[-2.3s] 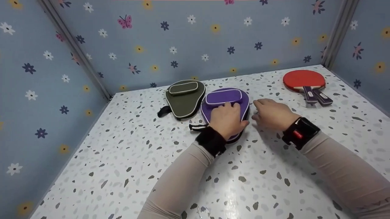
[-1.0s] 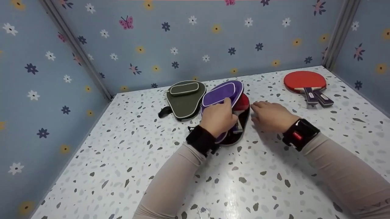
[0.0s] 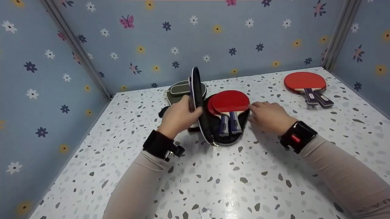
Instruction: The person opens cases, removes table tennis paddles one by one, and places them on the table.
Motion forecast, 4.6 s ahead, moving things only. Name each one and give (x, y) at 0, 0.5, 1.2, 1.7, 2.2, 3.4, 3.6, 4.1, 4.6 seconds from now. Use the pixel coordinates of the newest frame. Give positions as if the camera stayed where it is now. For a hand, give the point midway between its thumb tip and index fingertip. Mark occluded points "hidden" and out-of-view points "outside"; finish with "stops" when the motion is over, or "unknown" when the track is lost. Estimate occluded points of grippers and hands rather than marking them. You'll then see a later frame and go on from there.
red paddle with blue handle: (232, 106) (232, 105) (233, 105) (234, 105) (231, 103) (254, 86) (258, 87) (263, 91) (263, 91)
left hand: (192, 106) (184, 105) (185, 107) stops
right hand: (244, 111) (230, 118) (236, 122) (240, 121) (241, 115) (263, 97) (266, 97) (268, 103) (268, 106)

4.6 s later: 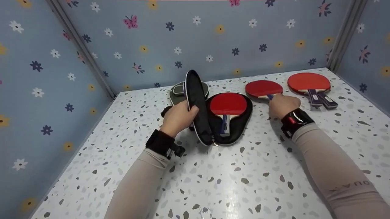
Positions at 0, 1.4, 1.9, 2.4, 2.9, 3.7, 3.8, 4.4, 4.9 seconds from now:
red paddle with blue handle: (228, 108) (228, 108) (225, 107) (226, 107) (230, 107) (229, 105) (229, 104) (246, 93) (265, 86)
right hand: (271, 107) (236, 106) (220, 125) (225, 126) (229, 122) (236, 118) (238, 116) (259, 100) (277, 94)

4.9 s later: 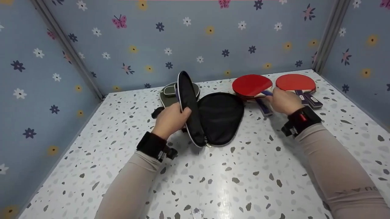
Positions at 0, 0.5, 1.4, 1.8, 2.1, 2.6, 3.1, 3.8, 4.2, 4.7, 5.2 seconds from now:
purple paddle case: (208, 114) (208, 114) (208, 115) (210, 114) (213, 114) (218, 111) (220, 110) (220, 114) stops
left hand: (182, 109) (183, 109) (183, 108) (188, 103) (197, 104) (213, 111) (221, 115) (227, 120) (231, 125) (227, 123) (218, 123)
right hand: (266, 95) (267, 96) (266, 102) (267, 102) (267, 97) (261, 95) (256, 95) (254, 96) (253, 96) (249, 96) (242, 98)

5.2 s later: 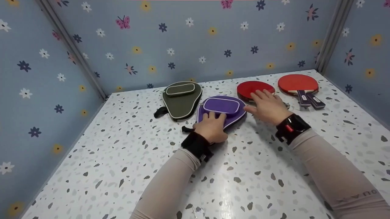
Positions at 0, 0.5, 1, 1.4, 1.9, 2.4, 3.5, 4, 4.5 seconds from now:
purple paddle case: (220, 114) (219, 113) (217, 107) (188, 95) (157, 94) (139, 97) (136, 106) (135, 109) hidden
left hand: (220, 123) (218, 123) (211, 116) (186, 106) (156, 102) (140, 104) (138, 113) (136, 121) unknown
right hand: (244, 98) (244, 97) (247, 90) unknown

